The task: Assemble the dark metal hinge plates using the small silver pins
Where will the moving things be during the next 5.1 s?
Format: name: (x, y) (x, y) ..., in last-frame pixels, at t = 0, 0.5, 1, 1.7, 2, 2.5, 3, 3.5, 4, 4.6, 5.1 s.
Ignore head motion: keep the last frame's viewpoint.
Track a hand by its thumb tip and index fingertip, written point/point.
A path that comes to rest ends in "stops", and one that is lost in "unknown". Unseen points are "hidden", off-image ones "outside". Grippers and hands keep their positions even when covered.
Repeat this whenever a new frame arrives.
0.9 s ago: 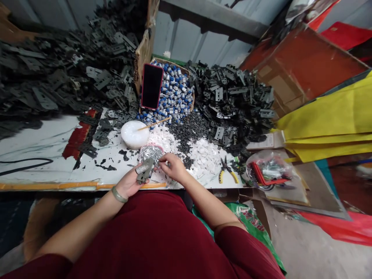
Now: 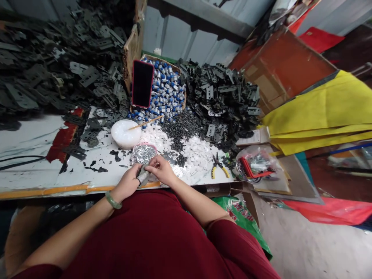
dark metal hinge assembly: (143, 174) (146, 176) (145, 180) (142, 180) (146, 181) (138, 169) (121, 176) hidden hidden hidden hidden
dark metal hinge base plate: (76, 152) (76, 152) (76, 152) (76, 152) (76, 152) (76, 152) (76, 152) (76, 147) (124, 167) (137, 168) (135, 166)
left hand: (146, 176)/(147, 170) (149, 173)/(150, 173) (147, 183)/(147, 180) (146, 183)/(145, 178) (147, 185)/(148, 180) (140, 161)/(143, 162) (125, 170)/(119, 171) (87, 149)/(78, 137) (133, 166)/(128, 158) (144, 166)/(138, 164) (141, 163)/(133, 164)
right hand: (145, 166)/(149, 165) (175, 153)/(173, 154) (146, 174)/(150, 174) (148, 174)/(150, 174) (146, 192)/(149, 178) (141, 177)/(142, 160) (123, 188)/(125, 175) (146, 152)/(147, 152) (143, 154)/(144, 155) (143, 157)/(142, 157) (141, 157)/(144, 154)

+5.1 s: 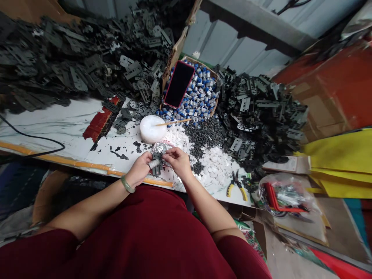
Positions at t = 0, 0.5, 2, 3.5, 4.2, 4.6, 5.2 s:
dark metal hinge base plate: (156, 164) (159, 167) (165, 169) (167, 176) (167, 177) (170, 182) (169, 177)
left hand: (162, 162)/(154, 160) (163, 165)/(154, 163) (165, 171)/(163, 165) (167, 176)/(164, 171) (169, 178)/(164, 170) (166, 183)/(166, 175) (169, 177)/(168, 170)
right hand: (162, 155)/(165, 154) (159, 160)/(159, 159) (179, 159)/(179, 160) (186, 162)/(186, 163) (167, 167)/(168, 170) (178, 169)/(178, 171) (193, 161)/(193, 163)

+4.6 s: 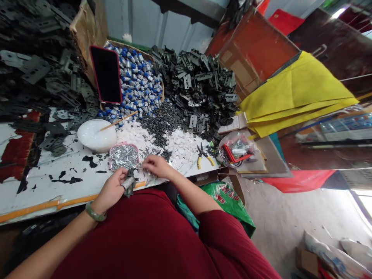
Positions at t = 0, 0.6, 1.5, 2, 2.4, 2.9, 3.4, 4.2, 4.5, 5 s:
dark metal hinge base plate: (130, 183) (128, 179) (124, 183) (118, 173) (112, 166) (102, 172) (92, 164) (102, 188) (111, 188) (117, 176)
dark slotted hinge cover plate: (194, 122) (194, 122) (194, 122) (194, 122) (194, 122) (194, 122) (194, 122) (194, 122) (195, 121) (157, 140)
thin wooden stick: (119, 121) (119, 121) (119, 121) (119, 121) (119, 121) (113, 116) (120, 128) stops
small blue and white cylinder: hidden hidden hidden hidden hidden hidden (101, 160) (112, 184) (120, 184) (125, 175)
left hand: (133, 183)/(130, 176) (133, 177)/(132, 170) (130, 179)/(125, 173) (122, 166)/(117, 164) (115, 163)/(107, 161) (108, 163)/(103, 163) (91, 156)/(91, 155) (107, 177)/(109, 172) (116, 177)/(120, 170) (121, 168)/(120, 165)
right hand: (143, 164)/(144, 166) (156, 151)/(157, 152) (129, 145)/(131, 146) (134, 133)/(133, 130) (119, 164)/(118, 165) (117, 103)/(122, 113) (133, 110)/(133, 117) (181, 124)/(183, 125) (188, 125)/(190, 124) (157, 142)/(160, 144)

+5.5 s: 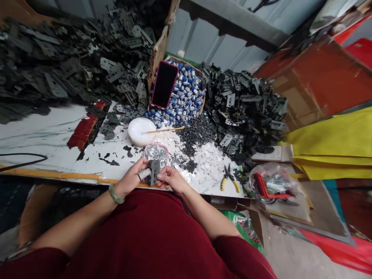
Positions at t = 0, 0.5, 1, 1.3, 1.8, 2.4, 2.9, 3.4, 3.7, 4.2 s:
dark metal hinge base plate: (151, 174) (153, 181) (154, 181) (151, 178) (153, 184) (153, 182) (155, 183) (153, 186) (154, 187) (154, 190)
dark slotted hinge cover plate: (155, 171) (154, 178) (156, 179) (153, 176) (154, 183) (153, 181) (156, 182) (153, 186) (154, 186) (155, 189)
left hand: (154, 171)/(152, 166) (157, 182)/(159, 174) (161, 182)/(159, 175) (159, 176)/(158, 172) (158, 185)/(156, 181) (159, 174)/(160, 175) (156, 185)/(157, 182) (156, 188)/(153, 185) (154, 189)/(155, 183) (153, 191)/(154, 188)
right hand: (156, 176)/(160, 177) (156, 175)/(159, 178) (181, 163)/(180, 164) (159, 172)/(158, 172) (156, 174)/(156, 177) (177, 166)/(175, 167) (160, 171)/(160, 174) (157, 181)/(158, 182) (159, 180)/(160, 181) (152, 202)/(159, 187)

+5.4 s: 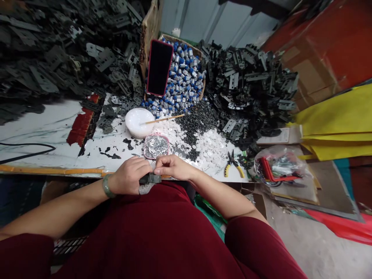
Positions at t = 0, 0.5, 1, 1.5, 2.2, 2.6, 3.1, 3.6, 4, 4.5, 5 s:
dark metal hinge base plate: (152, 178) (153, 179) (148, 168) (151, 165) (153, 163) (156, 161) (154, 161) (154, 177) (157, 182) (147, 167) (144, 162)
dark slotted hinge cover plate: (152, 178) (153, 178) (148, 166) (152, 163) (153, 161) (155, 160) (154, 159) (155, 176) (157, 181) (148, 167) (145, 161)
left hand: (152, 179)/(151, 176) (151, 179)/(152, 178) (152, 167)/(151, 165) (156, 163)/(151, 162) (154, 165)/(151, 163) (151, 167)/(153, 163) (150, 166)/(153, 163) (154, 179)/(153, 178) (154, 184)/(155, 183) (145, 175)/(148, 163) (145, 150)/(149, 157)
right hand: (154, 172)/(158, 173) (150, 191)/(157, 173) (152, 169)/(152, 163) (159, 157)/(158, 159) (159, 159)/(157, 160) (161, 160)/(159, 161) (158, 161)/(160, 163) (156, 186)/(161, 168) (154, 192)/(159, 180) (150, 182)/(154, 170) (152, 152)/(154, 164)

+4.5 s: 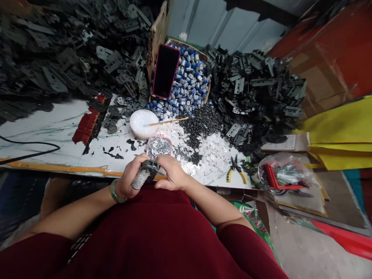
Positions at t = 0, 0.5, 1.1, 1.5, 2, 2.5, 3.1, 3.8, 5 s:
dark metal hinge base plate: hidden hidden hidden hidden hidden hidden hidden (122, 111) (132, 157)
left hand: (147, 176)/(151, 164) (148, 152)/(151, 158) (154, 166)/(151, 170) (147, 160)/(148, 161) (150, 175)/(149, 170) (148, 172)/(149, 170) (145, 173)/(149, 168) (117, 116)/(120, 106) (112, 130)/(115, 127)
right hand: (152, 184)/(156, 171) (154, 154)/(157, 165) (148, 178)/(149, 173) (142, 177)/(142, 165) (143, 172)/(149, 170) (149, 167)/(153, 169) (148, 168)/(152, 170) (166, 146)/(163, 146) (166, 147)/(166, 149)

